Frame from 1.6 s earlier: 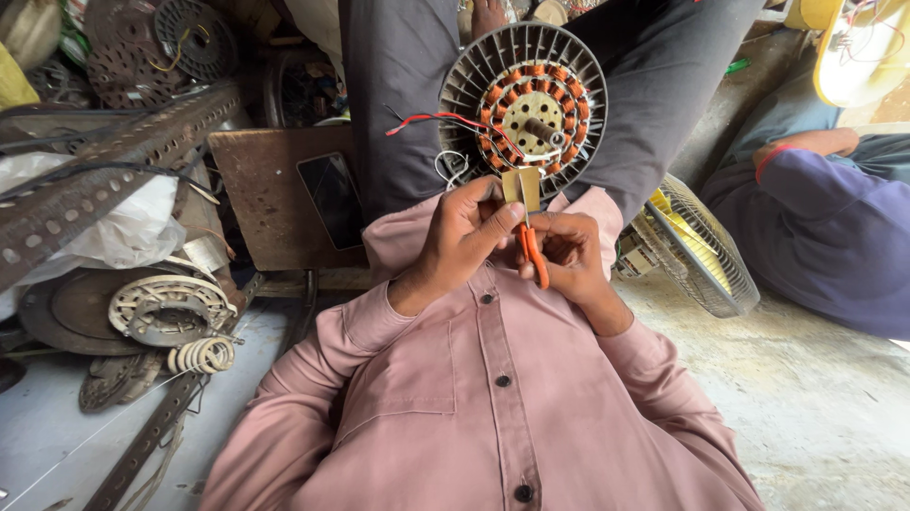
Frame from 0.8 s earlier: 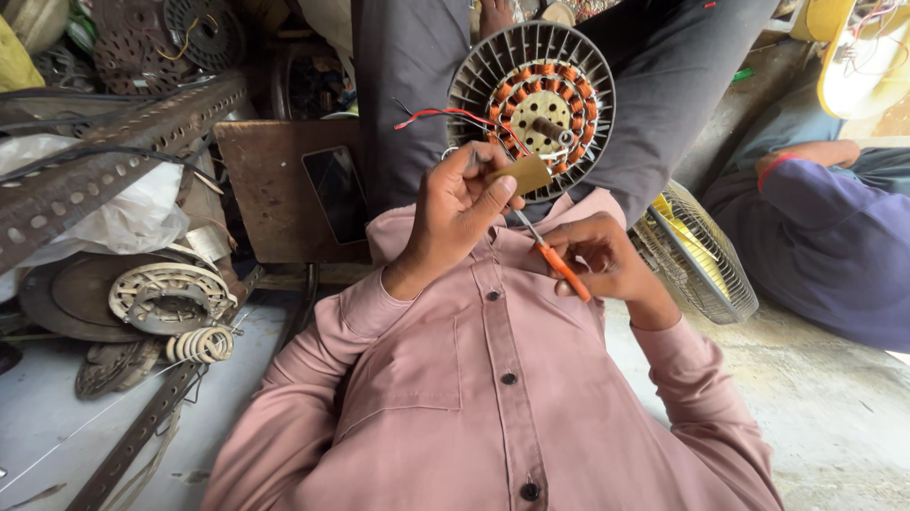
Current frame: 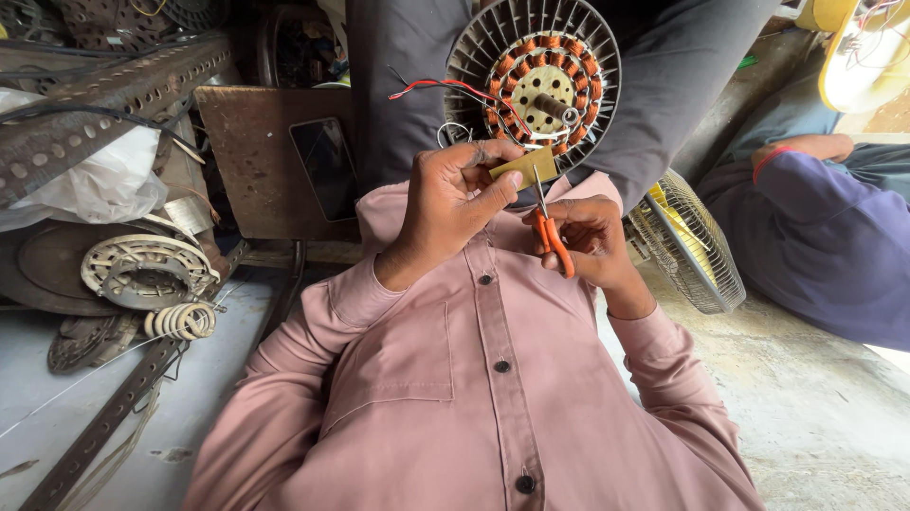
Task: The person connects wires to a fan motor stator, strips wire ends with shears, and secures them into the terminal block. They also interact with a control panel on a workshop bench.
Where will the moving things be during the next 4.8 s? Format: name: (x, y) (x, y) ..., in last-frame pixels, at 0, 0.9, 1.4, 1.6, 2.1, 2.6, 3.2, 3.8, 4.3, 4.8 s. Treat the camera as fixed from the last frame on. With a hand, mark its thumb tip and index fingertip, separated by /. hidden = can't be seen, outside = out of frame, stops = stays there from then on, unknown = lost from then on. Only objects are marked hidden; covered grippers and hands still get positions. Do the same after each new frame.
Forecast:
orange-handled scissors: (547, 224) (548, 225) (545, 222) (562, 224) (596, 153) (619, 161) stops
tan insulation paper piece: (529, 168) (528, 172) (523, 180) (525, 171) (506, 149) (555, 172) (677, 168) (693, 190) (543, 220) (543, 195)
left hand: (518, 177)/(522, 155) (517, 181)/(523, 163) (510, 182)/(514, 174) (509, 177)/(515, 162) (504, 168)/(506, 158) (546, 172)/(548, 178) outside outside (537, 225)/(536, 222) (537, 193)/(542, 194)
right hand: (543, 265)/(531, 220) (542, 258)/(534, 224) (548, 255)/(533, 221) (566, 250)/(553, 209) (580, 181)/(595, 180) (567, 192)/(565, 192) (676, 179)/(662, 179) (689, 197)/(686, 193) (543, 229)/(545, 215) (553, 201)/(559, 196)

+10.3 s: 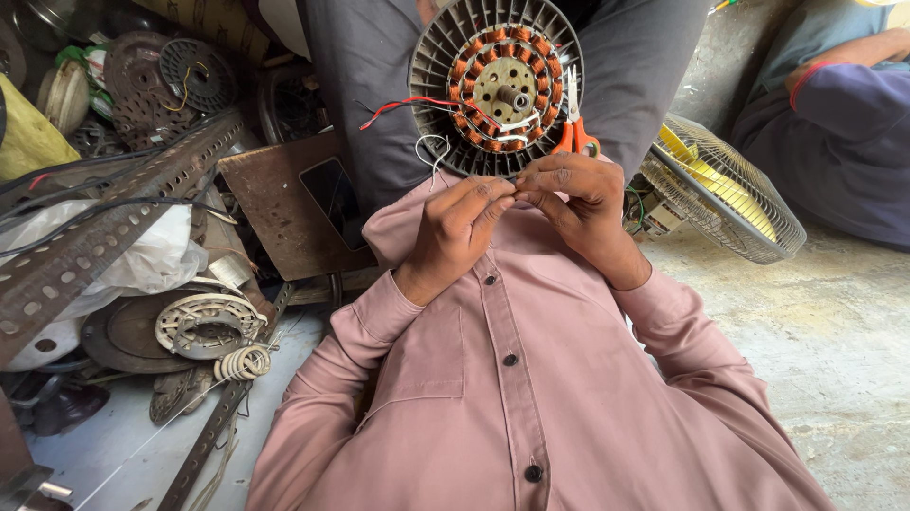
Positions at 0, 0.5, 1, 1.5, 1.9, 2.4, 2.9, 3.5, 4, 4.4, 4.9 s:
orange-handled scissors: (573, 121) (573, 121) (573, 121) (578, 129) (581, 125) (542, 204) (537, 199) stops
tan insulation paper piece: (515, 192) (512, 192) (510, 184) (497, 150) (515, 147) stops
left hand: (508, 196)/(504, 182) (505, 197)/(501, 188) (498, 187)/(498, 173) (490, 156)/(489, 144) (506, 152)/(502, 147) (505, 149)/(502, 147) stops
right hand: (522, 189)/(523, 183) (520, 190)/(521, 185) (521, 186)/(521, 167) (572, 156)/(588, 109) (575, 157)/(584, 116) (550, 233)/(532, 204) (543, 227)/(526, 199) stops

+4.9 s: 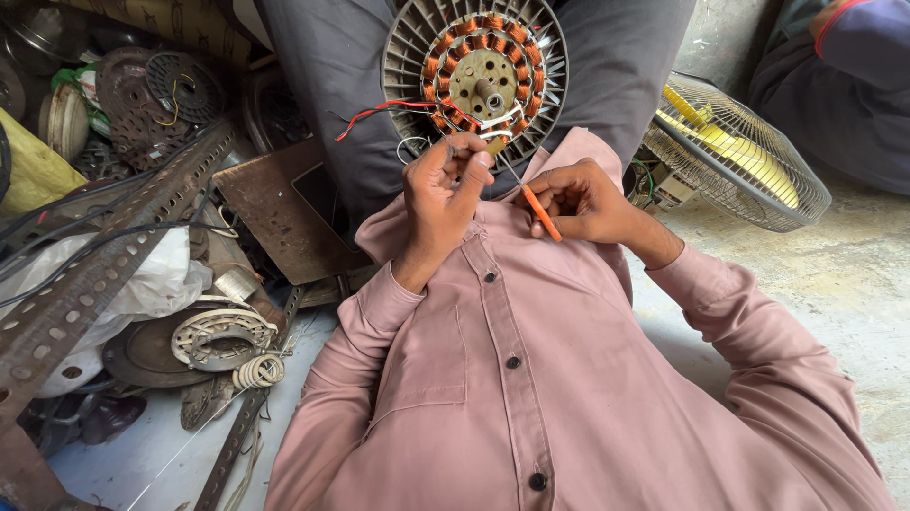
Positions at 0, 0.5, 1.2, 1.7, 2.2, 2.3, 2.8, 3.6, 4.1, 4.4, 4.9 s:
orange-handled scissors: (530, 197) (580, 131) (586, 126) stops
right hand: (538, 226)/(520, 200) (558, 159)/(562, 124) stops

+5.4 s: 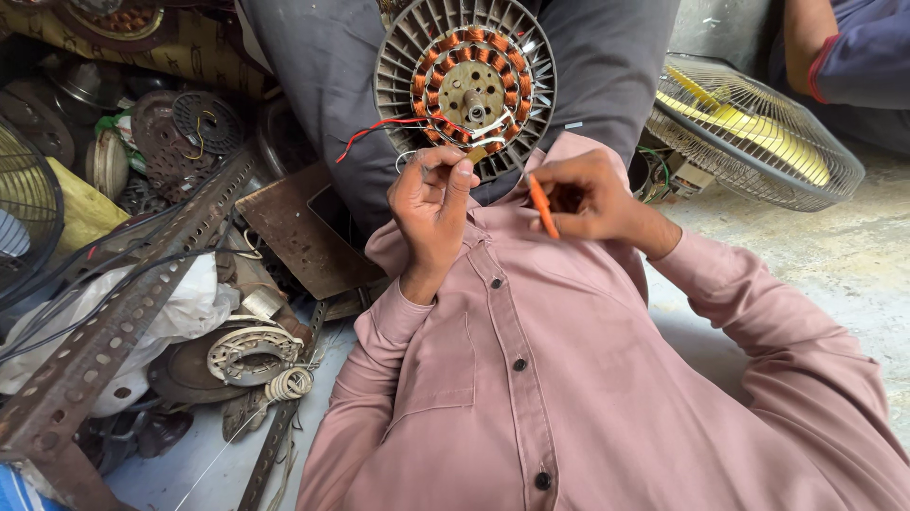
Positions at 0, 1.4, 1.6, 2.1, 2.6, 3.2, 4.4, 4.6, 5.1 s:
orange-handled scissors: (537, 192) (512, 198) (516, 199) (513, 198) (514, 197) (508, 198) (511, 195) stops
right hand: (535, 225)/(529, 188) (517, 231)/(505, 198) (517, 234)/(507, 202) (518, 230)/(506, 202) (522, 224)/(508, 203) (510, 231)/(494, 196) (512, 226)/(500, 197) (512, 222)/(503, 198) (518, 223)/(508, 199)

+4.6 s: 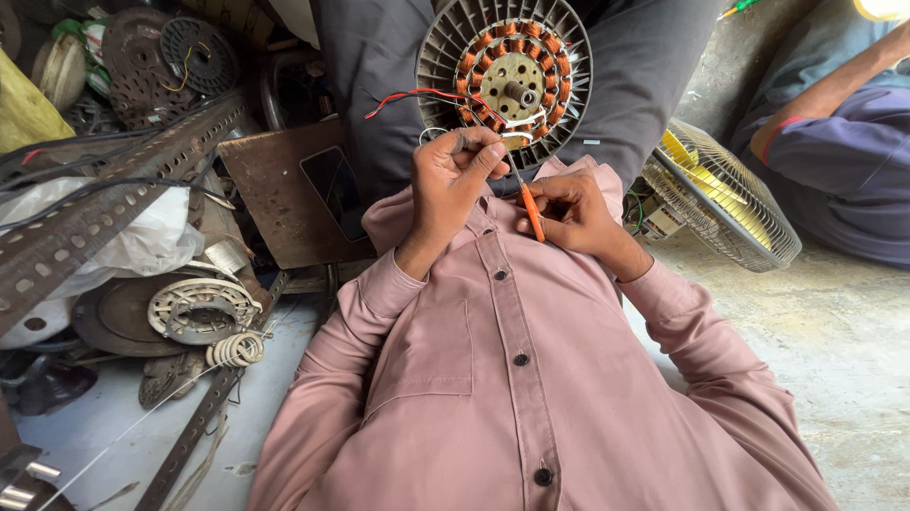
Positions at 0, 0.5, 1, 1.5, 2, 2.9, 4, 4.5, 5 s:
orange-handled scissors: (526, 197) (529, 197) (557, 208) (554, 205) (557, 202) (561, 200) (556, 195) stops
tan insulation paper piece: (512, 143) (505, 135) (499, 167) (499, 180) (499, 180) (504, 173) stops
left hand: (497, 145)/(501, 144) (492, 139)/(496, 139) (490, 156)/(495, 152) (498, 167)/(496, 161) (500, 166)/(499, 162) (499, 161)/(499, 155) stops
right hand: (520, 226)/(515, 202) (524, 228)/(519, 204) (572, 238)/(551, 215) (572, 236)/(554, 218) (574, 233)/(558, 215) (574, 226)/(559, 209) (572, 224)/(555, 208) stops

